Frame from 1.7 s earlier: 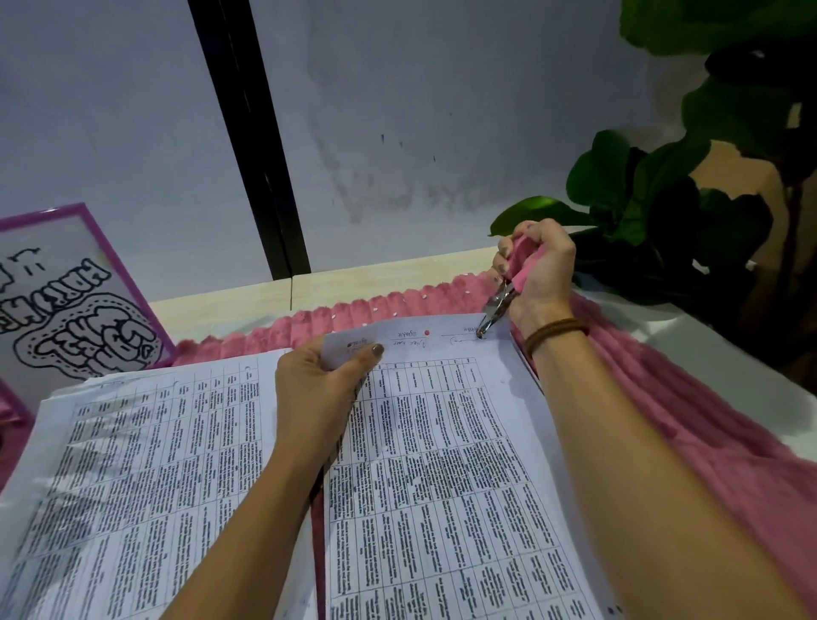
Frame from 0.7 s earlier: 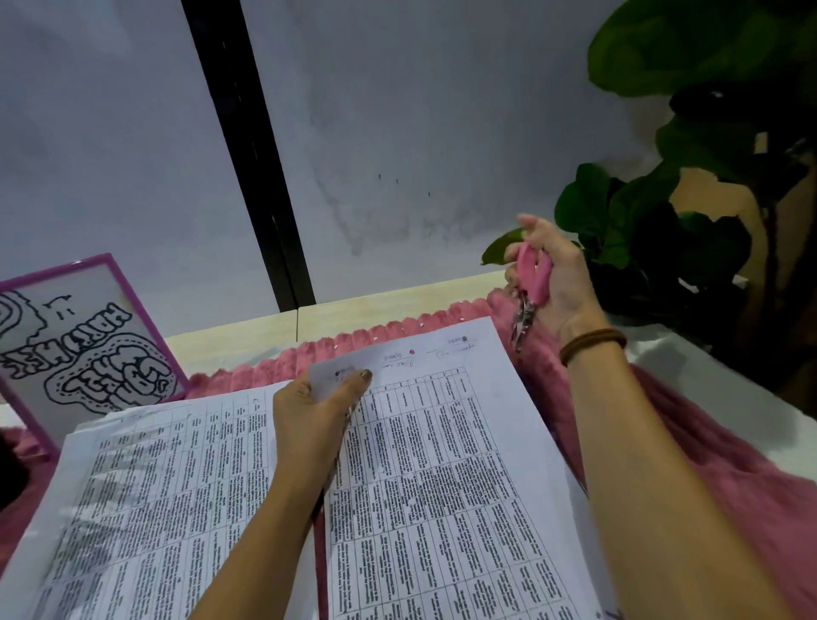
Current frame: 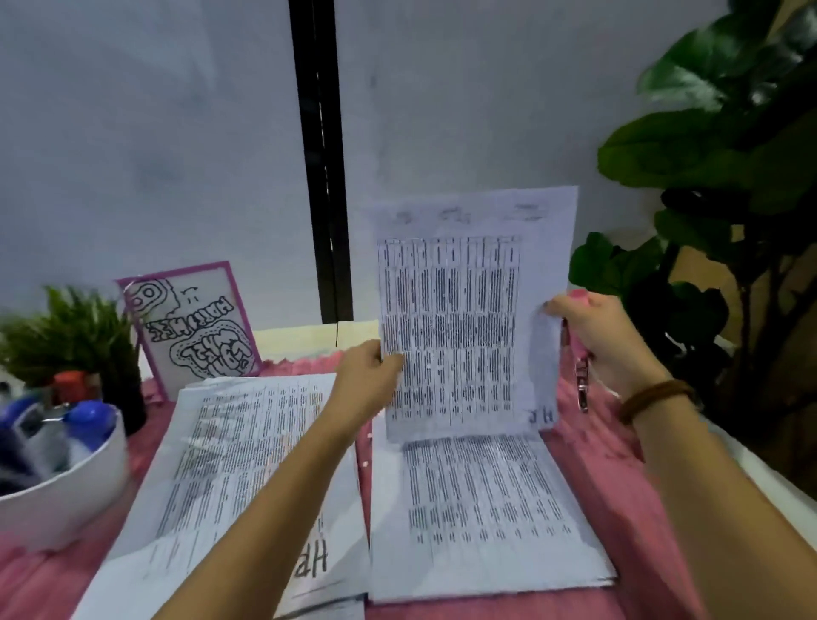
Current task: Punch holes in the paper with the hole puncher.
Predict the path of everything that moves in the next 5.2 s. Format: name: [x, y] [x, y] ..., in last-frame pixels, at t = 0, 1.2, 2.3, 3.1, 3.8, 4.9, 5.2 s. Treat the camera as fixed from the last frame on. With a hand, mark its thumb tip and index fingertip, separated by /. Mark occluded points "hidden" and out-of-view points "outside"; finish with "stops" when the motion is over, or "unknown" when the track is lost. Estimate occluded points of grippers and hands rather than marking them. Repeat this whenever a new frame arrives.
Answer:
pink-handled hole puncher: [580, 354] [400, 434] hidden [438, 377] [438, 367] [443, 326] [420, 328]
printed sheet marked H.R.: [467, 320] [283, 479] [244, 476] stops
printed sheet marked I.T: [479, 492] [479, 492] [479, 492] [447, 462] [451, 462] [440, 429] [446, 433]
left hand: [399, 351]/[403, 357] [143, 497]/[151, 520] [283, 441]/[297, 428] [395, 375]/[382, 361] [403, 390]/[401, 380] [386, 355]/[388, 388] [394, 351]/[400, 372]
right hand: [538, 306]/[544, 309] [355, 396]/[351, 399] [431, 371]/[432, 377] [430, 375]/[427, 384] [426, 368]/[429, 381] [407, 287]/[400, 271] [415, 342]/[428, 338]

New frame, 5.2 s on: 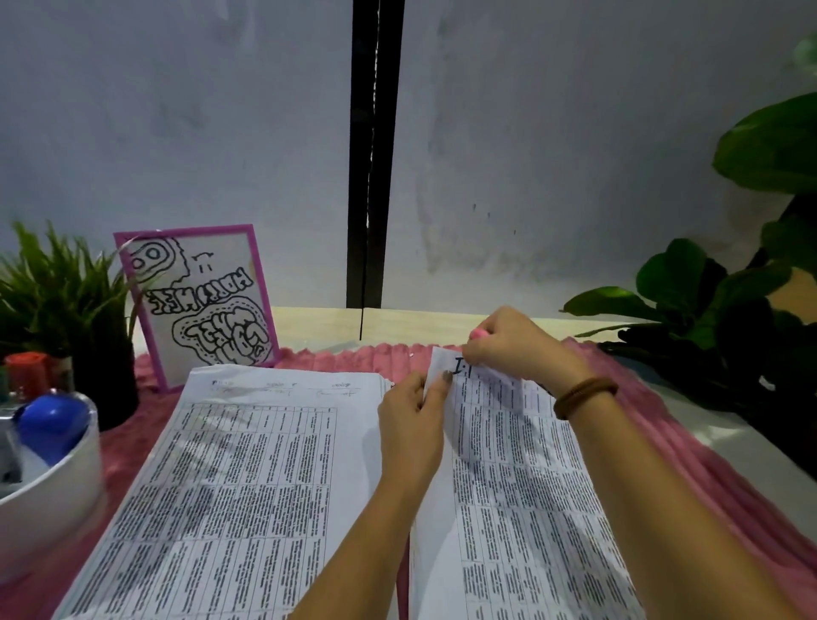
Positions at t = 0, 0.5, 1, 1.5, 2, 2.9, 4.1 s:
pink-handled hole puncher: [480, 336] [501, 316] [493, 326] [500, 341] [559, 342] [559, 347] [620, 366]
printed sheet marked I.T: [517, 486] [509, 486] [506, 490] [505, 499] [516, 497] [517, 501] [522, 504]
left hand: [449, 363]/[450, 388] [442, 363]/[447, 373] [441, 368]/[438, 386] [445, 372]/[446, 390] [442, 368]/[441, 381] [474, 392]/[474, 386] [467, 393]/[468, 377]
right hand: [470, 351]/[491, 351] [534, 252]/[506, 256] [522, 265]/[505, 275] [525, 284]/[505, 288] [583, 287]/[568, 291] [579, 300]/[563, 297] [647, 324]/[637, 321]

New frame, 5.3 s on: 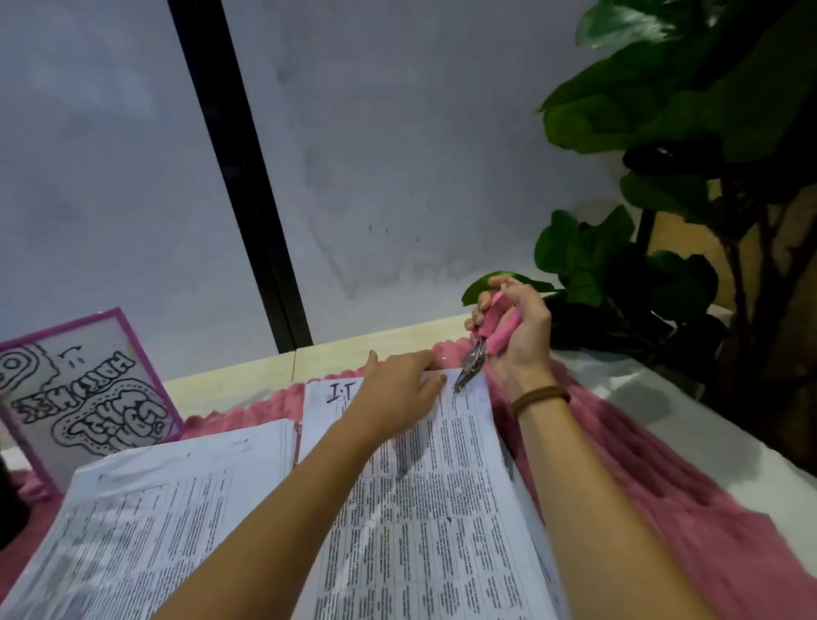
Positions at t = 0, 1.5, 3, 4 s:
pink-handled hole puncher: [486, 339] [532, 405] hidden [389, 409]
printed sheet marked I.T: [421, 499] [403, 347] [163, 592] [138, 592]
left hand: [444, 370]/[444, 369] [311, 376]/[320, 377] outside [326, 441]/[324, 415]
right hand: [498, 289]/[491, 287] [470, 322]/[491, 361] [262, 507]/[262, 526] [389, 420]/[380, 426]

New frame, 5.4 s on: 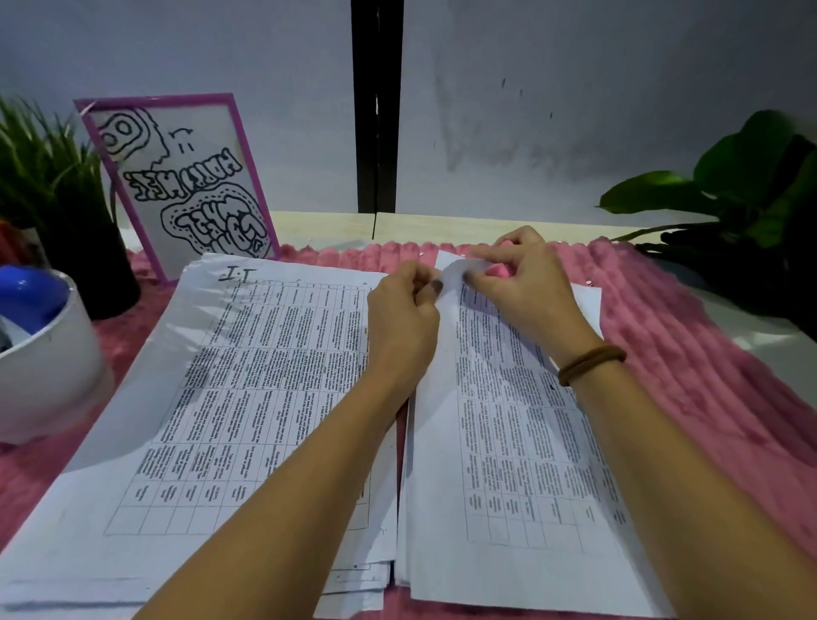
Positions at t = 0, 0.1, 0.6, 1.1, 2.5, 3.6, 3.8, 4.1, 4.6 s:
pink-handled hole puncher: [500, 271] [502, 265] [507, 259] [504, 265] [531, 248] [498, 242] [493, 243] [524, 189] [503, 207]
unlabelled printed sheet: [517, 403] [520, 400] [522, 401] [519, 402] [522, 407] [524, 397] [523, 394] [521, 391] [505, 383]
left hand: [433, 284]/[442, 279] [436, 279]/[435, 268] [429, 281]/[437, 258] [429, 273]/[431, 252] [457, 270]/[447, 267] [434, 270]/[443, 272] [431, 271]/[442, 267] [436, 269]/[447, 262] [434, 265]/[444, 264]
right hand: [468, 262]/[471, 240] [469, 254]/[474, 235] [479, 254]/[485, 272] [475, 256]/[475, 241] [483, 253]/[481, 249] [472, 252]/[461, 255] [467, 256]/[458, 255] [535, 133]/[538, 101] [520, 157]/[511, 136]

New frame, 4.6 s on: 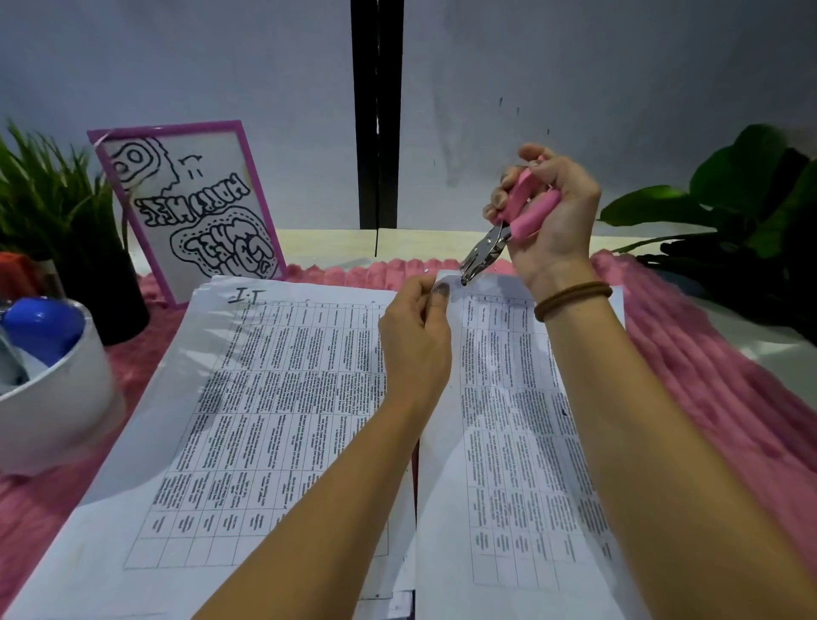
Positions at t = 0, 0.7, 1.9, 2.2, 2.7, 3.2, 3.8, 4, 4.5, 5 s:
pink-handled hole puncher: [509, 226] [511, 230] [503, 248] [504, 251] [517, 254] [553, 258] [562, 264] [562, 259] [587, 254] [622, 262]
left hand: [443, 283]/[452, 283] [441, 282]/[442, 287] [443, 285]/[449, 290] [448, 285]/[453, 289] [457, 287]/[462, 290] [439, 282]/[442, 288] [455, 288]/[445, 289] [465, 304]/[459, 287] stops
right hand: [525, 178]/[516, 158] [528, 184]/[506, 162] [516, 197]/[515, 201] [517, 202]/[524, 209] [531, 205]/[522, 205] [568, 208]/[561, 210] [582, 218]/[587, 222] [576, 213]/[578, 218] [601, 216]/[593, 203] [644, 218]/[642, 216]

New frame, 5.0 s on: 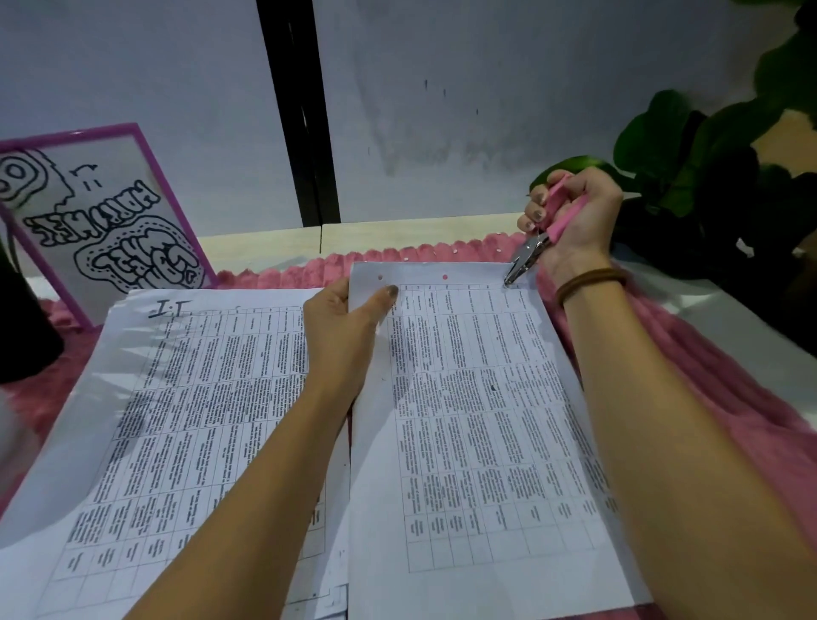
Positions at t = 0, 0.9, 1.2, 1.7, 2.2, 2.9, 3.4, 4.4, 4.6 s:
pink-handled hole puncher: [544, 234] [538, 216] [550, 218] [542, 211] [568, 209] [680, 250] [686, 214] [317, 311] [306, 325]
unlabelled printed sheet: [462, 396] [465, 394] [464, 393] [460, 391] [468, 386] [556, 193] [540, 150] [220, 414] [220, 414]
left hand: [393, 289]/[390, 272] [406, 302]/[391, 278] [404, 301]/[376, 272] [492, 262]/[484, 261] [506, 259]/[493, 266] [454, 283]/[405, 258] [381, 261]/[393, 257] [55, 494]/[53, 479] [65, 474]/[69, 459]
right hand: [558, 189]/[556, 187] [553, 164]/[532, 158] [570, 164]/[545, 158] [560, 161]/[542, 154] [581, 146]/[570, 137] [640, 161]/[627, 149] [646, 106]/[620, 110] [322, 325]/[327, 328] [308, 323]/[323, 337]

